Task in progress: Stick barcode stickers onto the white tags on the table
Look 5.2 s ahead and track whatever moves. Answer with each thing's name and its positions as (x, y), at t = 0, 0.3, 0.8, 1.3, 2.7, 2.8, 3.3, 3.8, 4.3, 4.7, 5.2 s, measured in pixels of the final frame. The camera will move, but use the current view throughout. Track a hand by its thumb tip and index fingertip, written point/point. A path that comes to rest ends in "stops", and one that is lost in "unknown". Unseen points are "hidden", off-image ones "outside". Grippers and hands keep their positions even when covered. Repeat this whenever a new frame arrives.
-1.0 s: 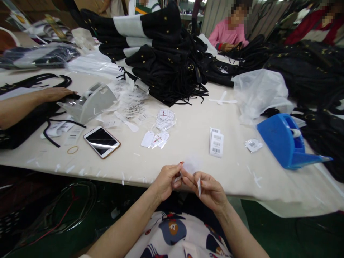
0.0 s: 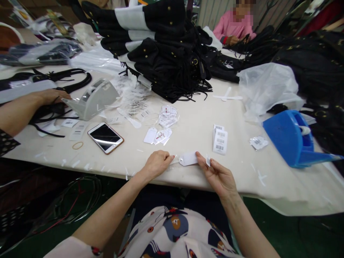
white hang tag in clear sleeve: (188, 159) (187, 159) (188, 159) (186, 159) (187, 159) (188, 158) (187, 159) (186, 160) (186, 163) (186, 166) (186, 161)
barcode sticker: (208, 162) (204, 162) (201, 160) (189, 158) (189, 158) (190, 158) (189, 159) (189, 161) (189, 163) (187, 166) (189, 160)
left hand: (174, 156)/(168, 166) (171, 156)/(167, 155) (182, 167)/(185, 164) (180, 166)/(185, 164) (181, 166)/(186, 163) (181, 166)/(186, 162) (181, 167)/(186, 163) (175, 160)/(179, 154) (178, 164)/(175, 159) (183, 167)/(179, 160) (191, 165)/(185, 158)
right hand: (209, 162)/(211, 162) (208, 162)/(208, 162) (207, 160)/(206, 161) (194, 155)/(196, 159) (195, 158)/(196, 160) (196, 158)/(198, 157) (190, 168)/(189, 157) (194, 160)/(195, 152) (195, 160)/(194, 155) (192, 160)/(195, 155) (195, 159)/(192, 161)

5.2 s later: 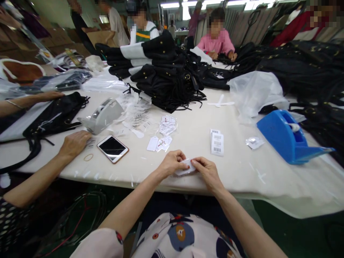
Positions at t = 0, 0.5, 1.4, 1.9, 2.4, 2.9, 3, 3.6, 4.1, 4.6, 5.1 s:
white hang tag in clear sleeve: (186, 168) (191, 168) (205, 137) (218, 123) stops
barcode sticker: (189, 167) (192, 168) (209, 137) hidden hidden hidden hidden hidden hidden hidden hidden
white hang tag in clear sleeve: hidden hidden hidden hidden (169, 125) (166, 135) (163, 131) (175, 136) (176, 145) (182, 151) (187, 153)
white hang tag with red cross logo: hidden hidden hidden hidden hidden hidden hidden hidden (160, 145) (159, 149) (159, 157)
left hand: (191, 171)/(185, 166) (188, 172)/(185, 163) (182, 142)/(180, 145) (155, 128)/(157, 127) (172, 128)/(176, 128) (164, 114)/(167, 114) (162, 109)/(165, 110) (172, 112)/(173, 114) (157, 137)/(159, 129) (161, 145)/(156, 146) (184, 157)/(181, 161)
right hand: (193, 165)/(191, 168) (197, 160)/(195, 163) (211, 132)/(214, 132) (201, 141)/(199, 137) (188, 152)/(184, 150) (188, 151)/(185, 151) (189, 152)/(185, 151) (174, 143)/(177, 137) (177, 150)/(179, 154) (181, 153)/(183, 155) (192, 153)/(193, 150)

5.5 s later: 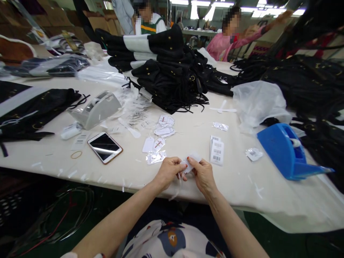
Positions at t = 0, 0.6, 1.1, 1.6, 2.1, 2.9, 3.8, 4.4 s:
white hang tag in clear sleeve: (191, 163) (187, 167) (189, 165) (187, 168) stops
strip of barcode stickers: (217, 153) (217, 153) (217, 153) (217, 153) (217, 153) (222, 154) (211, 169) (211, 172)
left hand: (189, 165)/(185, 168) (188, 165)/(186, 167) (180, 169)/(179, 169) (174, 171)/(173, 171) (183, 178)/(186, 175) (195, 166)/(196, 164) (214, 172)/(214, 171) (216, 171)/(216, 171)
right hand: (190, 159)/(190, 161) (196, 160)/(195, 162) (200, 162)/(200, 162) (197, 166)/(199, 165) (197, 166)/(198, 166) (221, 157)/(223, 151) (214, 170)/(215, 158) (214, 172)/(211, 167)

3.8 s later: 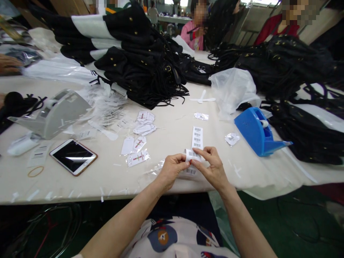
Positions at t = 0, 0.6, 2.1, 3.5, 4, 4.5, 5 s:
strip of barcode stickers: (192, 161) (193, 164) (206, 141) stops
barcode sticker: (193, 155) (191, 160) (189, 167) (176, 165) (177, 167) (174, 168) (171, 170)
left hand: (194, 164)/(194, 162) (195, 162)/(195, 163) (184, 167)/(181, 170) (103, 190)/(93, 183) (93, 184)/(88, 182) (134, 173)/(137, 170) (166, 169)/(165, 173)
right hand: (194, 161)/(194, 149) (194, 163)/(190, 159) (188, 171)/(194, 159) (177, 170)/(179, 169) (177, 171)/(179, 170) (176, 174)/(178, 173) (179, 168)/(178, 163)

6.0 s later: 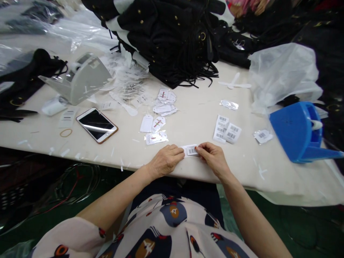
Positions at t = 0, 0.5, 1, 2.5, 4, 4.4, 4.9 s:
white hang tag in clear sleeve: (189, 150) (188, 151) (188, 151) (185, 152) (229, 105) stops
barcode sticker: (192, 150) (191, 151) (190, 151) (189, 152) (235, 106) hidden hidden
left hand: (181, 158)/(183, 157) (181, 158)/(183, 157) (181, 158)/(184, 156) (177, 155)/(174, 149) (186, 139)/(185, 133) (151, 114)/(152, 112) (160, 130)/(155, 120)
right hand: (196, 147)/(198, 151) (194, 148)/(195, 152) (194, 148)/(194, 152) (195, 152)/(196, 146) (242, 105)/(240, 109) (199, 136)/(196, 132) (190, 145)/(186, 142)

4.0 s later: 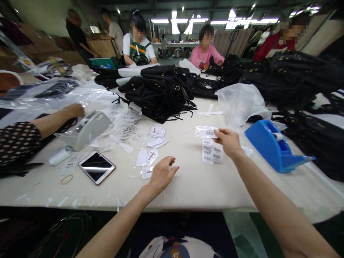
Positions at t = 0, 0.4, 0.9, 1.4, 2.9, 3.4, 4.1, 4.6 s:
white hang tag with red cross logo: (152, 156) (152, 156) (152, 154) (153, 154) (176, 178) (182, 176) (182, 181) (184, 180)
left hand: (175, 167)/(175, 161) (144, 149)/(146, 147) (154, 161)/(149, 153) (154, 162)/(149, 151) (177, 181)/(174, 185) (181, 186)/(176, 190) (181, 178)/(179, 183) (172, 181)/(171, 184)
right hand: (213, 131)/(214, 134) (186, 162)/(184, 158) (181, 172)/(177, 169) (181, 172)/(177, 170) (192, 173)/(187, 169) (187, 169)/(187, 170) (188, 174)/(188, 173) (191, 174)/(194, 178)

